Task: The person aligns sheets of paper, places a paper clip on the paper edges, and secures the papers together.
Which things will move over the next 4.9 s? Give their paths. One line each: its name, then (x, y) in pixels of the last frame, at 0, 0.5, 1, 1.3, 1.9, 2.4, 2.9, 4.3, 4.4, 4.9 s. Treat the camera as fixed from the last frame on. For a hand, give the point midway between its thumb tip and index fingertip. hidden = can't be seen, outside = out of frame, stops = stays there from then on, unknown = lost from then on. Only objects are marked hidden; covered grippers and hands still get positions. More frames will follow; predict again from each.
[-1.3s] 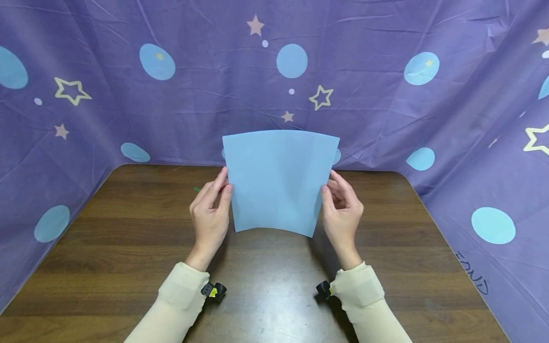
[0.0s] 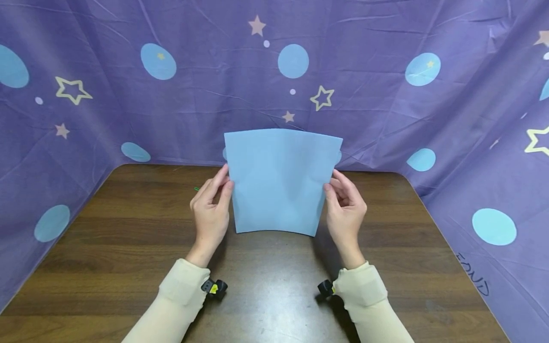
right hand: (324, 178) (323, 179) (325, 177) (329, 168) (333, 148) (332, 144) (325, 143) (294, 139) (288, 139) (257, 141)

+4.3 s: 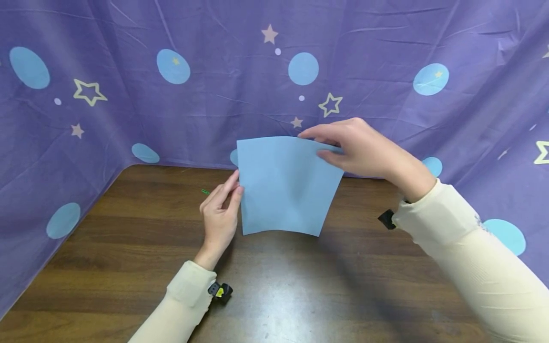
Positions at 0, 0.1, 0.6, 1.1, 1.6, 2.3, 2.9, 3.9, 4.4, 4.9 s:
right hand: (304, 145) (298, 144) (269, 146) (251, 144) (245, 146) (246, 146) stops

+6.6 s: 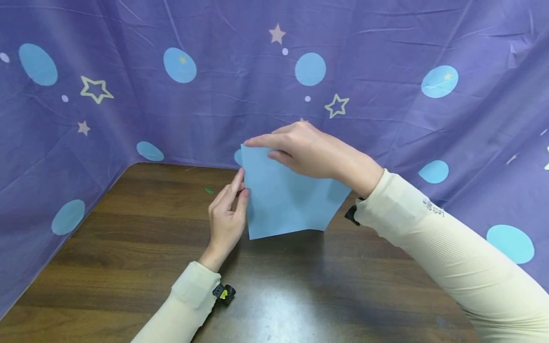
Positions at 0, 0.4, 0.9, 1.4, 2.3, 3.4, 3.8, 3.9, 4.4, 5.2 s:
right hand: (253, 151) (254, 150) (254, 150) (257, 151) (260, 152) (269, 152) (271, 152) stops

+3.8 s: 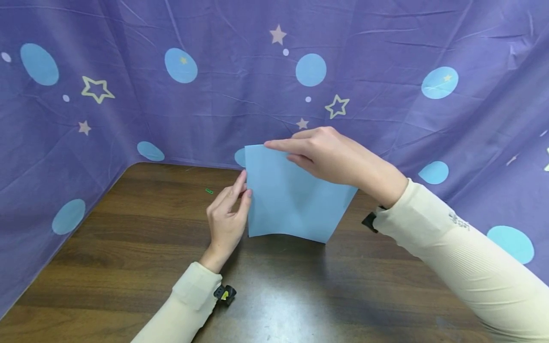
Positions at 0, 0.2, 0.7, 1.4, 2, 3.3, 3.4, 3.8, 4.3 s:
right hand: (272, 152) (273, 152) (276, 152) (276, 152) (277, 151) (287, 154) (288, 154) (291, 154) (294, 154)

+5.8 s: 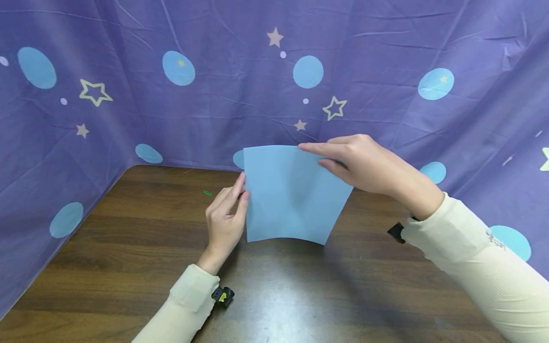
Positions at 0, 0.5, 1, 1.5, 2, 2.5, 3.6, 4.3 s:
right hand: (306, 155) (310, 156) (315, 155) (320, 155) (325, 155) (328, 157) (341, 158) (347, 158)

